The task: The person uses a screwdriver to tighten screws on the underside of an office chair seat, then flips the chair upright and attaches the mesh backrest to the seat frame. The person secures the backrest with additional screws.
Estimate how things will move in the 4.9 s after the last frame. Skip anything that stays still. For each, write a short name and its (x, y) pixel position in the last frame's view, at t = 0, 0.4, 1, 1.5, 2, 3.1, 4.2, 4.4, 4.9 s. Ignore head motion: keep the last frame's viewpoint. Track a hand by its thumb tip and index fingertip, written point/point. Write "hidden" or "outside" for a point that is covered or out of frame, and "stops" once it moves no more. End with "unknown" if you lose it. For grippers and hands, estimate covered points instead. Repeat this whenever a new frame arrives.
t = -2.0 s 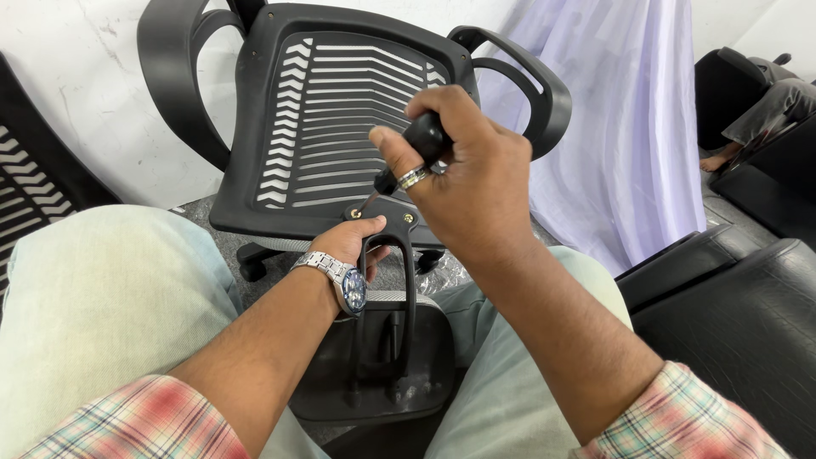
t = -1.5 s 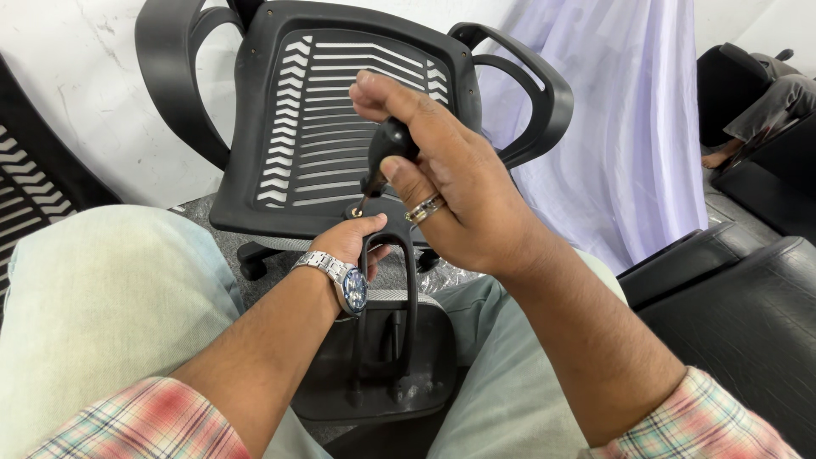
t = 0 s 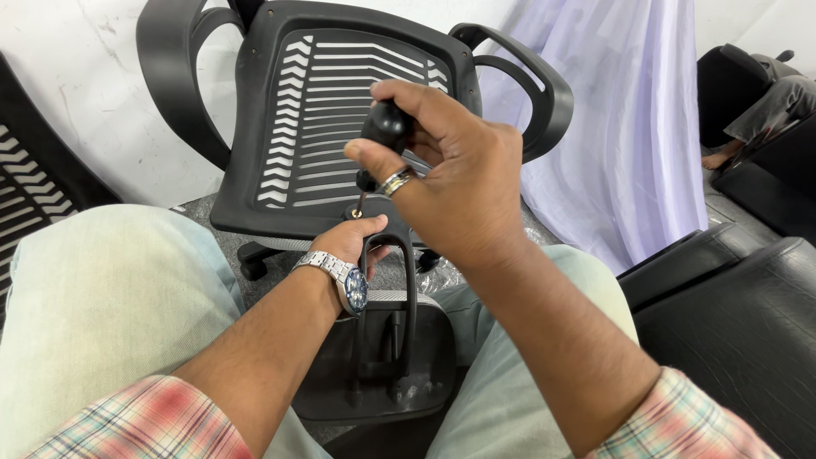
black-handled screwdriver: (379, 150) (389, 158) (393, 152) (396, 156) (423, 157) (522, 303) outside outside (682, 451)
mesh chair backrest with headrest: (344, 125) (346, 126) (347, 125) (349, 127) (349, 134) (363, 143) stops
left hand: (384, 218)/(379, 229) (384, 217)/(380, 227) (383, 220)/(378, 228) (382, 219)/(376, 229) (379, 223)/(374, 234) (456, 255)/(458, 253) (655, 413)/(643, 441) (652, 432)/(644, 455) (657, 417)/(660, 437)
right hand: (350, 146)/(375, 88) (358, 134)/(404, 116) (389, 157)/(406, 100) (380, 149)/(419, 124) (432, 127)/(461, 108) (516, 325)/(484, 308) outside outside (650, 440)/(672, 420)

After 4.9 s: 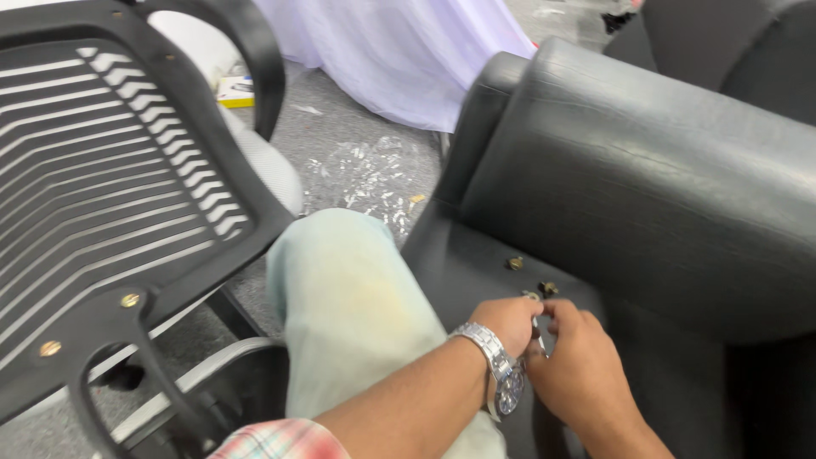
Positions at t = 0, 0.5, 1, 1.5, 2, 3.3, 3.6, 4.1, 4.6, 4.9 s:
black-handled screwdriver: (541, 354) (505, 334) hidden hidden hidden hidden hidden hidden hidden hidden
mesh chair backrest with headrest: (96, 198) (96, 198) (104, 203) (119, 207) (88, 183) (37, 99) outside (27, 66) (50, 61) (50, 51)
left hand: (538, 300)/(551, 314) (302, 211)/(323, 218) outside (87, 393)/(45, 349) outside outside outside outside outside outside
right hand: (528, 339)/(543, 303) (323, 252)/(325, 225) (248, 318)/(220, 245) (260, 289)/(216, 252) (203, 221)/(157, 196) outside outside outside outside outside/(229, 7)

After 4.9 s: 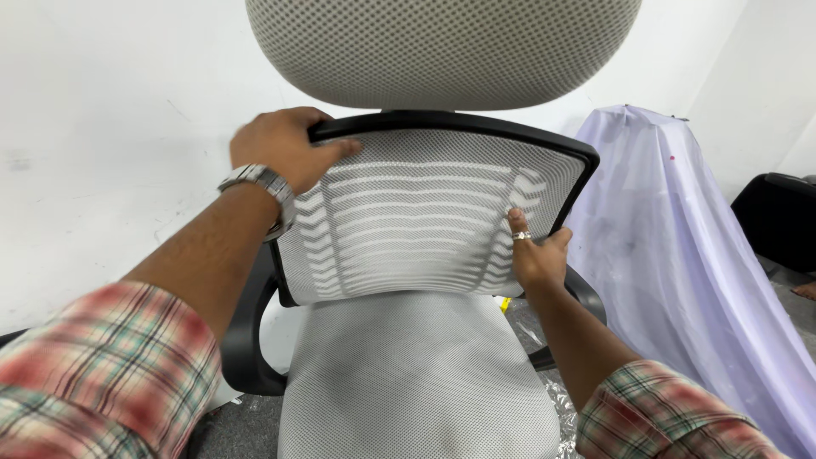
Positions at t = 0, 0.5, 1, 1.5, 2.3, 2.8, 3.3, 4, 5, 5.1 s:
mesh chair backrest with headrest: (421, 217) (413, 208) (413, 186) (410, 180) (402, 202) (390, 211) (377, 212) (391, 201) (433, 214) (435, 213)
office chair seat with armrests and wheeled base: (414, 380) (414, 380) (414, 380) (414, 380) (422, 394) (423, 391) (432, 389) (447, 361) (402, 340) (399, 346)
left hand: (356, 152)/(327, 139) (282, 205)/(280, 215) (275, 161)/(275, 188) (309, 259)/(254, 260) (296, 347)/(248, 302) (310, 310)/(297, 314) (315, 320)/(304, 318) (363, 354)/(354, 348) (477, 433)/(424, 382) (506, 438)/(458, 374)
right hand: (510, 213)/(554, 235) (517, 206)/(557, 231) (518, 158)/(574, 180) (509, 205)/(540, 212) (514, 199)/(539, 218) (494, 183)/(525, 196) (333, 270)/(409, 243) (328, 287)/(380, 219) (451, 243)/(458, 204) (456, 233)/(468, 211)

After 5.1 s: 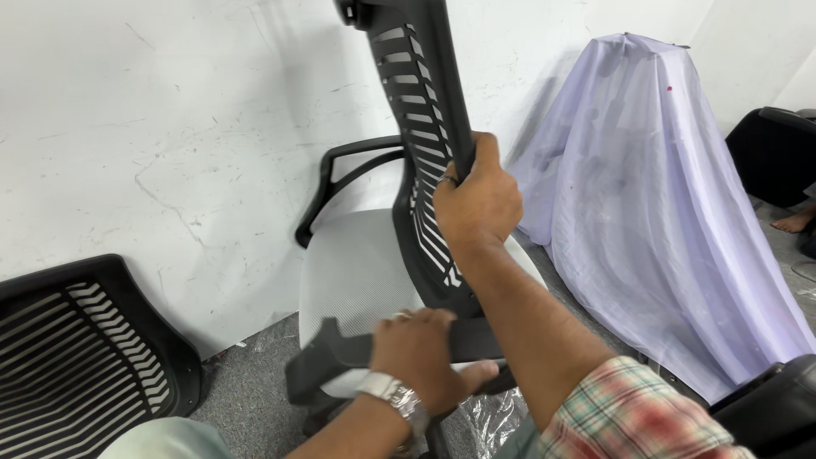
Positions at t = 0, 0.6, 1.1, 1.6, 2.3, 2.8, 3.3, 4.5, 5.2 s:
mesh chair backrest with headrest: (431, 147) (446, 144) (428, 164) (432, 172) (430, 184) (427, 192) (406, 203) (394, 186) (394, 178)
office chair seat with armrests and wheeled base: (389, 287) (394, 306) (397, 343) (397, 343) (390, 353) (383, 357) (387, 390) (377, 393) (377, 393)
left hand: (495, 377)/(448, 317) (496, 395)/(452, 363) (498, 334)/(488, 310) (274, 178)/(247, 152) (294, 209)/(288, 174) (291, 205)/(283, 174) (263, 243)/(245, 209) (239, 182)/(234, 204) (218, 176)/(225, 181)
right hand: (453, 170)/(468, 145) (511, 149)/(539, 141) (527, 183)/(546, 163) (546, 186)/(559, 151) (550, 206)/(555, 182) (552, 207)/(561, 180) (537, 202)/(542, 174) (554, 106)/(546, 119) (571, 121)/(562, 125)

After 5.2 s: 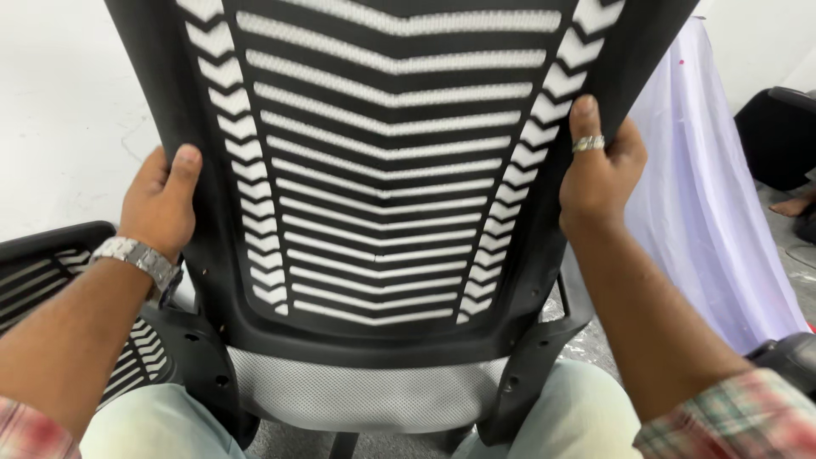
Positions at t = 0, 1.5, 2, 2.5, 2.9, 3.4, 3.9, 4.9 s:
mesh chair backrest with headrest: (386, 159) (371, 204) (382, 193) (377, 181) (380, 177) (379, 187) (375, 189) (353, 215)
left hand: (190, 149)/(201, 156) (157, 238)/(164, 233) (194, 246)/(172, 242) (195, 249)/(172, 242) (200, 252)/(170, 254) (190, 261)/(165, 247) (189, 264)/(162, 253) (374, 327)/(378, 336)
right hand: (586, 104)/(575, 108) (577, 199)/(565, 201) (542, 273)/(559, 252) (525, 234)/(537, 226) (527, 222)/(531, 218) (520, 227)/(528, 197) (521, 223)/(528, 204) (574, 255)/(549, 255)

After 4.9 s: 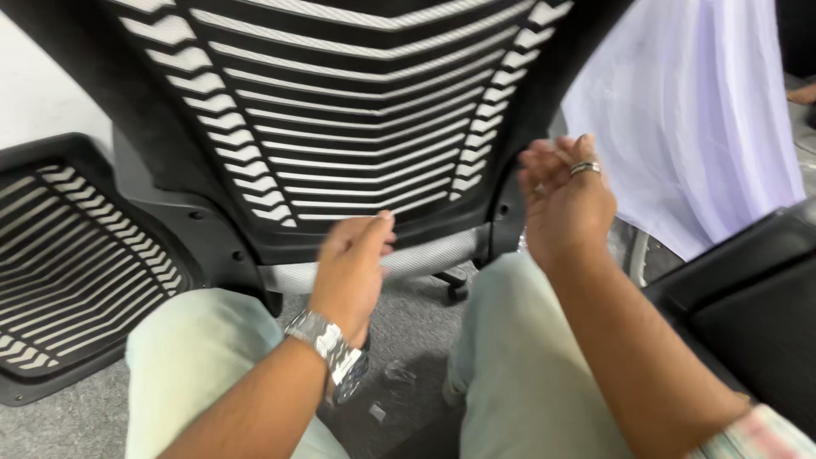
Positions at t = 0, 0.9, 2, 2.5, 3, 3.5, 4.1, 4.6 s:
mesh chair backrest with headrest: (357, 115) (357, 115) (357, 115) (357, 115) (357, 115) (357, 115) (357, 115) (322, 119)
small metal screw: hidden outside outside (798, 458) (806, 419) (663, 297) (549, 194) (520, 182)
left hand: (385, 221)/(387, 233) (777, 383)/(755, 399) (690, 434)/(696, 440) (771, 427)/(776, 424) (797, 396)/(782, 401) (644, 271)/(643, 277) (526, 191)/(525, 199) (504, 197)/(494, 181)
right hand: (589, 145)/(563, 147) outside/(795, 431) outside outside/(772, 456) (801, 417)/(775, 417) (664, 300)/(654, 286) (551, 198)/(545, 197) (525, 185)/(519, 185)

